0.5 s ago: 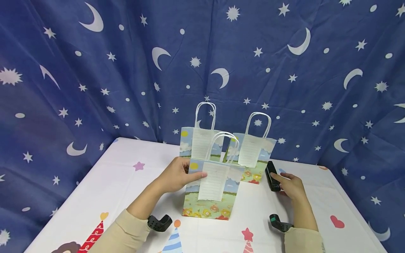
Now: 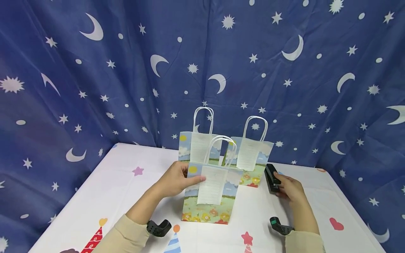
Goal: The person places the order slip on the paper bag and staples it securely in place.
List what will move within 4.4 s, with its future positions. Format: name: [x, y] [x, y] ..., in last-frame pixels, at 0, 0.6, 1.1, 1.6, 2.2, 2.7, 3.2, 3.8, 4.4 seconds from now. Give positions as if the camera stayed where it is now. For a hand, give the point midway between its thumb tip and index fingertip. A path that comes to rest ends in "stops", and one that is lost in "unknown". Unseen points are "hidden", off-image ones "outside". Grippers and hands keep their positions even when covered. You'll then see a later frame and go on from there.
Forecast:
black stapler: [273, 179] [293, 159] [298, 150] [283, 152] [254, 161] [242, 164] [235, 164] [231, 168] [229, 166]
meadow-print paper bag with order slip: [211, 194] [212, 194] [212, 195] [213, 195] [214, 196] [216, 197] [218, 198] stops
left hand: [205, 176] [205, 177] [206, 176] [206, 178] [203, 183] [200, 184] [200, 184] [202, 185] [214, 179]
right hand: [277, 175] [294, 157] [296, 150] [277, 155] [247, 166] [236, 167] [236, 163] [227, 174] [226, 173]

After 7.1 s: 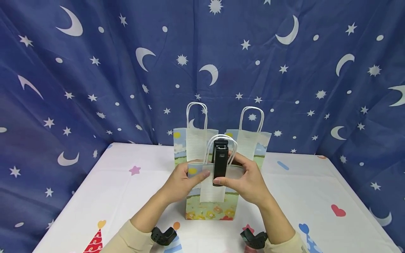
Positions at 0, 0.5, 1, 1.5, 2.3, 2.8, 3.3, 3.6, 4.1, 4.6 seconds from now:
black stapler: [220, 161] [222, 162] [233, 157] [259, 148] [285, 140] [288, 158] [281, 175] [282, 182] [284, 189] [286, 190]
left hand: [210, 171] [207, 167] [207, 172] [208, 173] [210, 169] [206, 176] [199, 185] [197, 190] [195, 191] [189, 192]
right hand: [217, 168] [221, 166] [231, 160] [252, 153] [283, 141] [287, 153] [281, 170] [282, 178] [283, 185] [283, 178]

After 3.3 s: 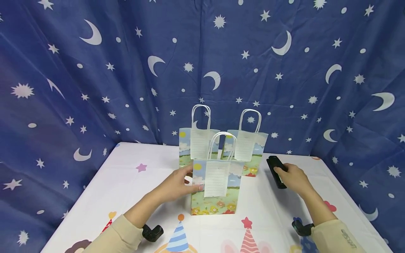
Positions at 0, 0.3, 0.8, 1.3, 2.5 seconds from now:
black stapler: [277, 171] [278, 178] [279, 185] [281, 185] [283, 184]
left hand: [203, 179] [200, 184] [198, 185] [193, 185] [194, 198]
right hand: [277, 168] [278, 175] [279, 182] [279, 175] [234, 200]

